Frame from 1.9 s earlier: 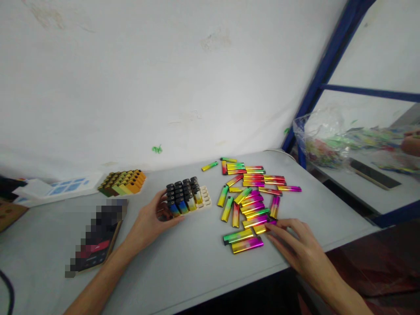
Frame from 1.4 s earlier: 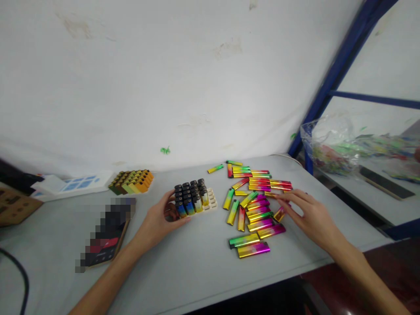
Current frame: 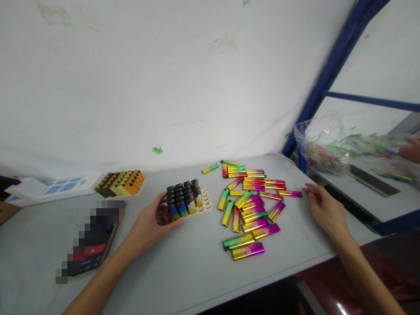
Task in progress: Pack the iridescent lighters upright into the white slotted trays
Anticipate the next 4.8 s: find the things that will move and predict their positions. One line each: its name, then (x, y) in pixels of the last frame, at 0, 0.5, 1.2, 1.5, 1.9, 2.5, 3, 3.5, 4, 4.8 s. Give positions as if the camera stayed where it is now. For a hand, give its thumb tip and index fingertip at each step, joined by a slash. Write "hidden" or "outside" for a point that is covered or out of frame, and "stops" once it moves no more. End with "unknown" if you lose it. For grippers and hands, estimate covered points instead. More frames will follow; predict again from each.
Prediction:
left hand: (183, 219)/(173, 195) (184, 219)/(173, 195) (183, 219)/(173, 194) (182, 220)/(173, 194) (181, 220)/(174, 194) (181, 219)/(174, 194) (180, 219)/(172, 194) (165, 222)/(154, 191) (148, 235)/(152, 218) (154, 239)/(155, 222)
right hand: (310, 194)/(304, 185) (299, 192)/(294, 188) (242, 174)/(238, 171) (243, 176)/(238, 173) (245, 176)/(241, 175) (242, 179)/(238, 171) (261, 165)/(257, 164) (245, 156)/(240, 156) (244, 151)/(244, 157) (207, 158)/(216, 164)

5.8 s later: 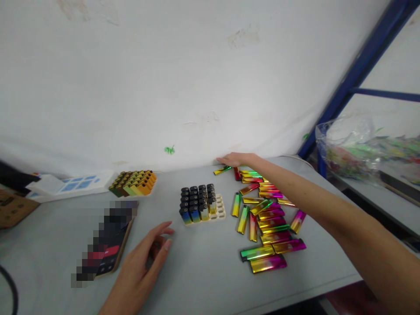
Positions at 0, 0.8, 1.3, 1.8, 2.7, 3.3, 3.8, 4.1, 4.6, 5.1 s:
silver-gold iridescent lighter: hidden hidden hidden hidden (252, 184) (237, 185) (241, 190) (247, 193) (234, 202) (220, 211)
left hand: (169, 244)/(170, 224) (169, 244)/(171, 227) (169, 244)/(170, 227) (170, 243)/(170, 225) (171, 240)/(170, 224) (165, 192)/(169, 193) (171, 200)/(176, 196) (176, 202)/(179, 196) (181, 204)/(182, 195) (185, 220)/(185, 193)
right hand: (215, 160)/(223, 165) (231, 154)/(235, 165) (239, 156)/(241, 162) unknown

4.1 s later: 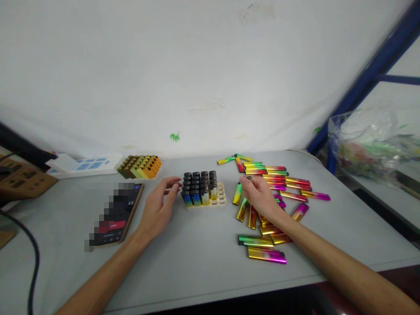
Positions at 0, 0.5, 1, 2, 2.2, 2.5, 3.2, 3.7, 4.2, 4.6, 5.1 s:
silver-gold iridescent lighter: (249, 181) (234, 189) (219, 197) (212, 201) stops
green-gold iridescent lighter: (238, 194) (238, 194) (238, 194) (238, 194) (238, 194) (237, 194) (233, 188) (236, 168) (237, 177) (232, 177) (222, 181)
left hand: (178, 185)/(181, 181) (182, 188)/(184, 181) (186, 204)/(188, 179) (198, 214)/(189, 183) (196, 216)/(188, 182) (197, 215)/(190, 181) stops

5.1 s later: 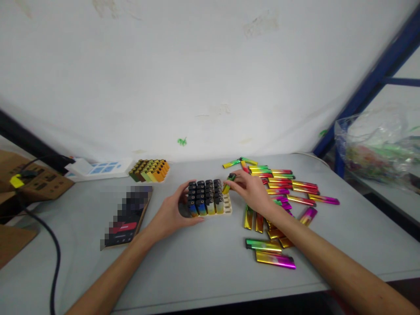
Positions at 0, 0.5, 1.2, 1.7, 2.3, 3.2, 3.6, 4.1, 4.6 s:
green-gold iridescent lighter: (231, 164) (231, 164) (232, 162) (241, 163) (242, 170) (243, 179) (238, 179) (234, 186) (227, 188)
right hand: (225, 184)/(228, 182) (232, 177)/(225, 176) (236, 166)/(231, 159) (244, 163)/(244, 158) (239, 166)/(238, 173) (239, 169)/(240, 185) (236, 170)/(230, 176) (230, 179)/(239, 184) (227, 186)/(230, 186)

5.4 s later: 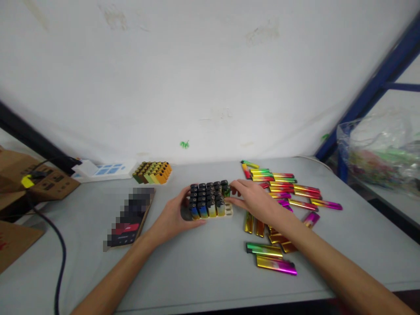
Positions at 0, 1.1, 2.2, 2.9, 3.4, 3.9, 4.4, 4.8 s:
green-gold iridescent lighter: (251, 164) (249, 162) (248, 179) (246, 180) (232, 194) (229, 194) stops
right hand: (227, 199)/(229, 192) (247, 163)/(246, 163) (239, 178)/(251, 190) (236, 181)/(239, 184) (232, 191)/(238, 200) (225, 199)/(233, 199) (252, 181)/(253, 185) (266, 177)/(264, 178)

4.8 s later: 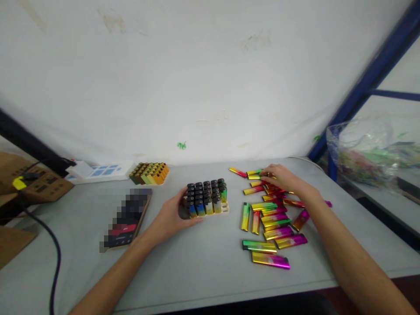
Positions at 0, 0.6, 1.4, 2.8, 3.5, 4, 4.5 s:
green-gold iridescent lighter: (255, 176) (255, 170) (243, 178) (227, 197) (224, 200) stops
green-gold iridescent lighter: (255, 171) (255, 171) (255, 171) (255, 171) (253, 172) (252, 172) (248, 178)
right hand: (262, 177)/(260, 178) (258, 172)/(258, 173) (234, 176)/(237, 188) (227, 197)/(232, 201) (245, 178)/(243, 181) (258, 174)/(257, 172) (248, 168)/(243, 170)

